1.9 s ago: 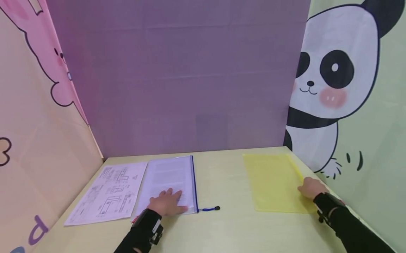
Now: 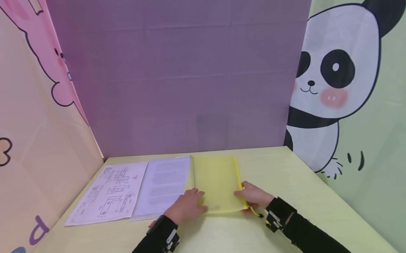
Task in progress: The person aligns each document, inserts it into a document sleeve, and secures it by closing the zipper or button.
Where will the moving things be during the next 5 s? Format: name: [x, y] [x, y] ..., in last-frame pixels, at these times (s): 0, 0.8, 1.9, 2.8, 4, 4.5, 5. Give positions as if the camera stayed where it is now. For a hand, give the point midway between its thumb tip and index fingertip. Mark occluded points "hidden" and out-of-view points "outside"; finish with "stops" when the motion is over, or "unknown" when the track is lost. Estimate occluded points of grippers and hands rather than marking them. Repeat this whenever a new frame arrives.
yellow zippered document sleeve: [214, 185] [192, 189] stops
right hand: [237, 193] [230, 219] [229, 218] [226, 211] [226, 201] [226, 198] [225, 195]

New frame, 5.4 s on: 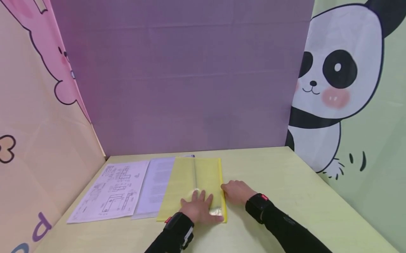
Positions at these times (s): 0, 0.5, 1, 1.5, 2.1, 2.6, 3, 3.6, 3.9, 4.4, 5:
yellow zippered document sleeve: [194, 188] [200, 188] [214, 184] stops
left hand: [218, 206] [217, 205] [210, 201] [212, 203] [213, 203] unknown
right hand: [226, 193] [230, 197] [235, 204] [235, 206] [234, 206] [235, 205] [237, 203] [241, 199] [242, 199] [247, 194] [248, 195]

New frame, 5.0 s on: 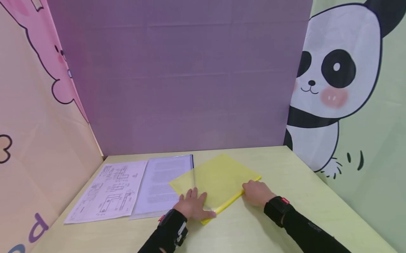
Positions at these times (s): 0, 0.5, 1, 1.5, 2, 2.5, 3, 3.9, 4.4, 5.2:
right hand: [247, 194] [252, 191] [254, 190] [257, 188] [259, 185] [261, 184] [262, 183] [264, 182] [263, 184] [228, 201]

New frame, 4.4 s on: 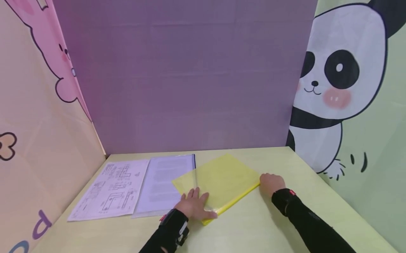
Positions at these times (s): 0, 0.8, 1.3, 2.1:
left hand: [213, 204] [213, 204] [216, 208] [228, 223]
right hand: [265, 184] [230, 201] [224, 194] [235, 197]

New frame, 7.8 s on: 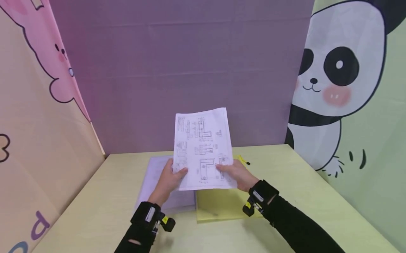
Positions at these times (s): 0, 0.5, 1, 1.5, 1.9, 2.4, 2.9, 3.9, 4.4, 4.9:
yellow zippered document sleeve: [226, 190] [226, 190] [226, 187] [213, 185] [193, 183] [185, 183] stops
white technical drawing sheet: [204, 150] [227, 142] [240, 143] [239, 144] [240, 144] [246, 145] [250, 145] [250, 149] [250, 147] [247, 149]
left hand: [186, 164] [200, 186] [229, 196] [214, 197] [195, 196] [187, 196] [208, 185] [213, 195] [216, 194] [211, 198]
right hand: [216, 164] [240, 158] [251, 158] [252, 159] [252, 157] [257, 159] [260, 159] [262, 163] [262, 161] [256, 164]

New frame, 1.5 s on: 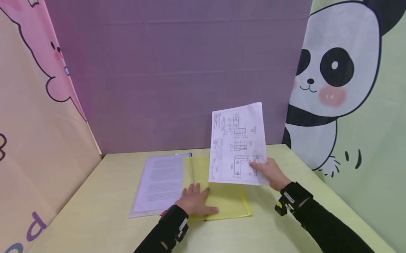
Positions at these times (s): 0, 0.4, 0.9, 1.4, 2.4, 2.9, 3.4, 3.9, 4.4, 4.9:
yellow zippered document sleeve: [213, 187] [193, 186] [185, 186] stops
white technical drawing sheet: [238, 145] [239, 146] [245, 146] [248, 147] [249, 151] [249, 148] [245, 151] [238, 161] [237, 170] [239, 176]
left hand: [214, 199] [195, 198] [188, 198] [208, 187] [213, 197] [216, 195] [210, 200] stops
right hand: [250, 160] [250, 159] [256, 160] [259, 160] [260, 165] [260, 163] [254, 165] [247, 173] [248, 180] [251, 184]

